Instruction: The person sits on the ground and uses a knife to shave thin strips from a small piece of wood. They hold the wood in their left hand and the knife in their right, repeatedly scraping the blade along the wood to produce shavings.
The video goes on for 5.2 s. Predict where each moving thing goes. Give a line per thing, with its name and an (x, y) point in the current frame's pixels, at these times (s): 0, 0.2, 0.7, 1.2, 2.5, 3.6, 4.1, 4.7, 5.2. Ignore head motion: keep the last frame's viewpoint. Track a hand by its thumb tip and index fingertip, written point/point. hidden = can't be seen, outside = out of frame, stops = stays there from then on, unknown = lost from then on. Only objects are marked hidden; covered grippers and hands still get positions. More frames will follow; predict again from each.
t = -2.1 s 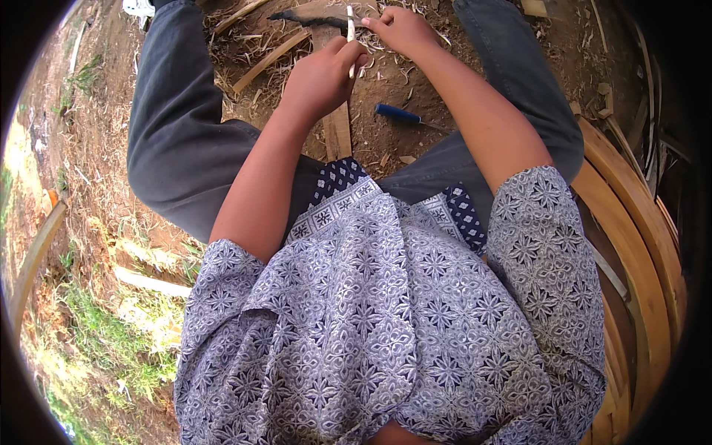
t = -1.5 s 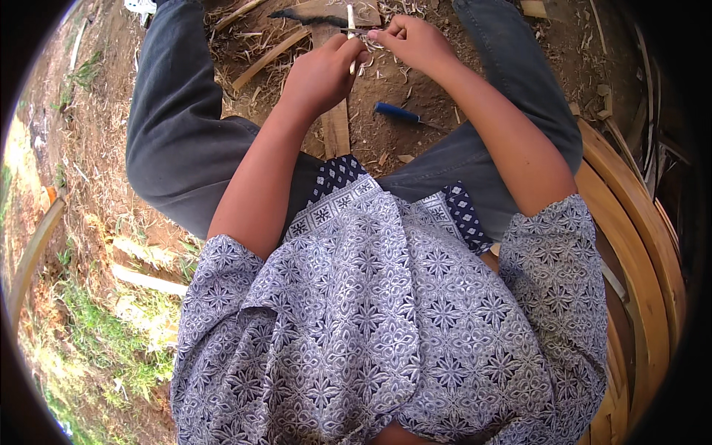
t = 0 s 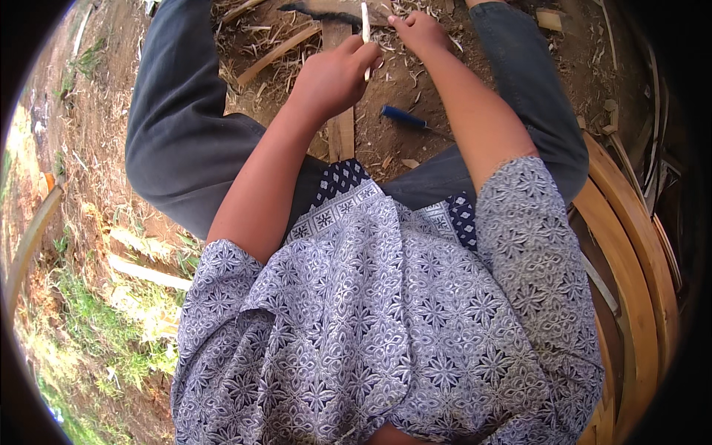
curved knife with wooden handle: (395, 23) (397, 29) (382, 26) (379, 20) (388, 11) (391, 23) (384, 23) stops
left hand: (371, 63)/(372, 56) (380, 62)/(370, 59) (384, 68)/(371, 62) (381, 66)/(371, 63) (383, 62)/(374, 59) (390, 66)/(376, 64) (393, 66)/(381, 63) stops
right hand: (387, 20)/(409, 28) (388, 26)/(407, 37) (375, 31)/(399, 35) (372, 24)/(399, 29) (382, 6)/(403, 15) (380, 23)/(408, 33) stops

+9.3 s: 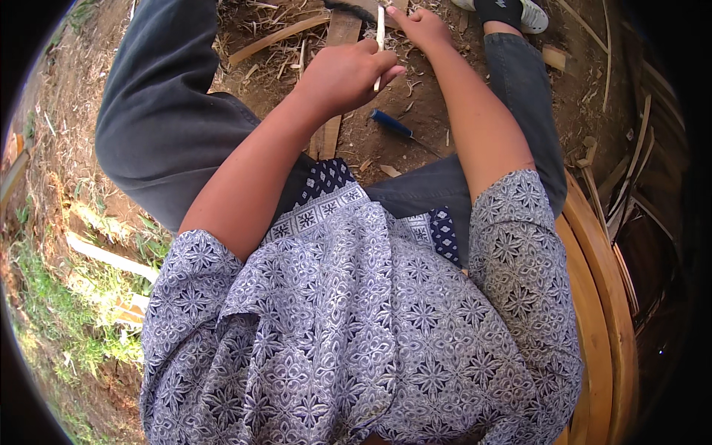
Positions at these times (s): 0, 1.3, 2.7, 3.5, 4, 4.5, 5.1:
curved knife with wooden handle: (397, 14) (396, 20) (393, 33) (391, 18) (394, 29) (393, 22) (404, 20)
right hand: (386, 12)/(409, 25) (384, 17)/(408, 33) (385, 35)/(412, 45) (384, 16)/(407, 28) (387, 31)/(412, 42) (387, 19)/(409, 32) (394, 14)/(412, 28)

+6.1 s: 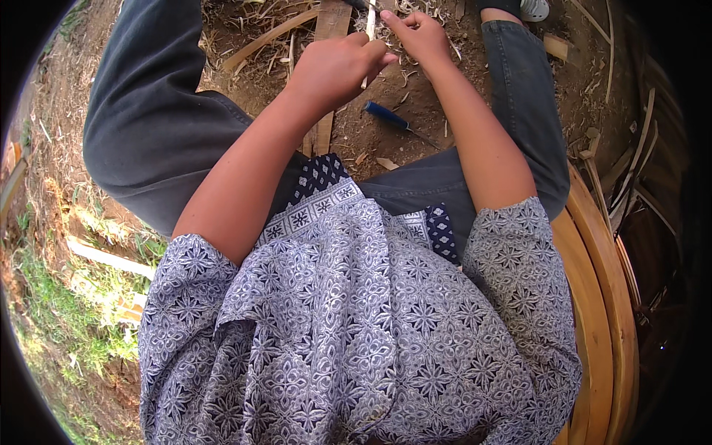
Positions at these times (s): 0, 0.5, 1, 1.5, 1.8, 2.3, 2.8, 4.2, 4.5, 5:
thin pale wooden stick: (370, 36) (367, 25) (358, 22) (342, 18) (335, 16) outside outside (366, 19) stops
curved knife with wooden handle: (390, 17) (393, 8) (382, 11) (382, 44) (392, 47) (392, 37) (371, 29) (375, 25) (376, 25) (374, 14)
left hand: (388, 62)/(370, 58) (387, 47)/(373, 45) (372, 33)/(360, 35) (352, 15)/(347, 17) (332, 4)/(324, 5) outside outside (356, 38)/(339, 36) stops
right hand: (383, 16)/(402, 30) (383, 4)/(396, 20) (372, 7)/(392, 22) (373, 27)/(380, 33) (384, 37)/(387, 31) (393, 27)/(388, 28) (364, 24)/(368, 16) (368, 19)/(375, 27) (367, 21)/(376, 31) (370, 10)/(376, 20)

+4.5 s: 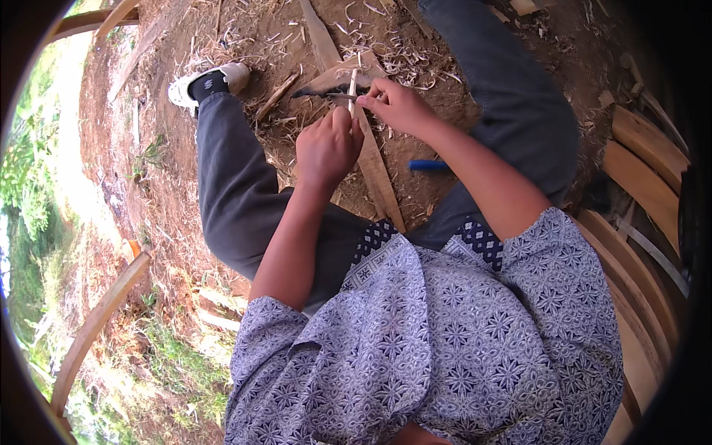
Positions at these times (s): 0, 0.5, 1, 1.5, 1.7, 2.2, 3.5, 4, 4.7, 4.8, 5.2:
curved knife with wooden handle: (368, 100) (369, 89) (367, 98) (388, 86) (382, 83) (367, 94) (372, 92) (383, 81) (367, 95) (377, 82) (372, 100)
left hand: (355, 120)/(343, 127) (353, 123)/(340, 129) (351, 121)/(339, 126) (358, 126)/(348, 129) (350, 120)/(340, 126) (350, 119)/(340, 126) (348, 120)/(336, 127) (366, 131)/(349, 136) (358, 129)/(343, 136) (363, 128)/(348, 134) (349, 126)/(338, 126)
right hand: (358, 102)/(373, 103) (362, 89)/(376, 91) (354, 98)/(372, 103) (374, 88)/(390, 92) (373, 82)/(387, 88) (357, 94)/(375, 96) (365, 93)/(383, 96) (375, 82)/(390, 87) (361, 95)/(377, 98) (368, 86)/(384, 89) (364, 100)/(381, 106)

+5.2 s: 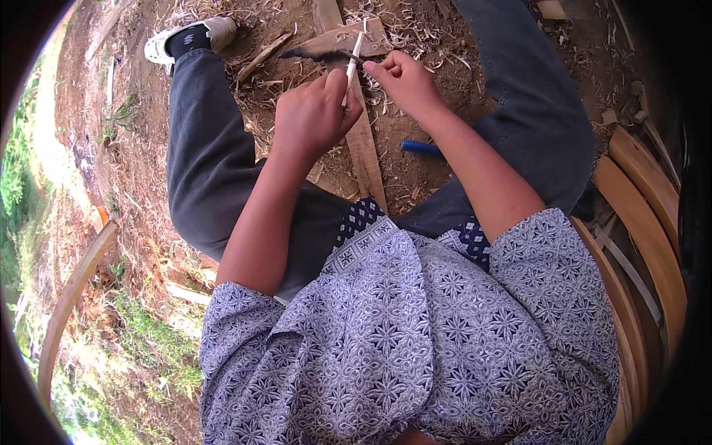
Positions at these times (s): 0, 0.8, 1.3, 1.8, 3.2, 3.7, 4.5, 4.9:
thin pale wooden stick: (350, 72) (348, 74) (356, 71) (354, 76) (342, 69) (330, 43) (331, 171) (324, 148)
curved knife with wooden handle: (374, 67) (373, 64) (393, 48) (377, 56) (400, 69) (405, 88) (478, 189) (449, 197)
left hand: (349, 91)/(336, 91) (347, 92)/(336, 89) (353, 94)/(339, 92) (355, 97)/(341, 94) (351, 70)/(333, 72) (313, 47)/(310, 59) (203, 162)/(247, 170) (368, 192)/(369, 136)
right hand: (366, 65)/(382, 74) (364, 63)/(380, 70) (383, 48)/(397, 59) (371, 58)/(387, 67) (384, 56)/(389, 60) (378, 73)/(389, 68) (447, 184)/(441, 180) (428, 180)/(421, 182)

